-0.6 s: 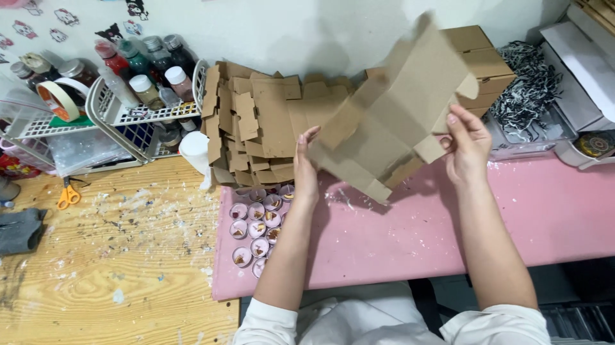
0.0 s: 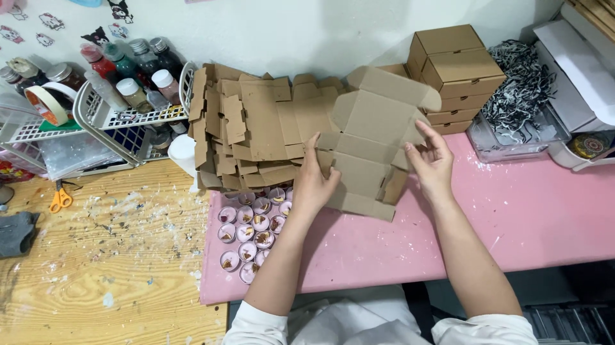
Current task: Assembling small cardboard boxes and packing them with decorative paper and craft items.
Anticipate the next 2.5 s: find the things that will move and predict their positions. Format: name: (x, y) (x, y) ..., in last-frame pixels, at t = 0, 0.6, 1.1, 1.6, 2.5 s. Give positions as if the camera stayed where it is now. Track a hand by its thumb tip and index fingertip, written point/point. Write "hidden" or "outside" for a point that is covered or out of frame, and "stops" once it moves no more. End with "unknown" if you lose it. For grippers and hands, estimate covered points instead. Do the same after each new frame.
left hand: (335, 168)/(314, 131) (309, 162)/(321, 145) (312, 168)/(314, 126) (359, 233)/(326, 138) (356, 197)/(334, 147)
right hand: (407, 147)/(418, 123) (390, 158)/(405, 131) (428, 153)/(408, 143) (402, 156)/(388, 141) (439, 139)/(409, 131)

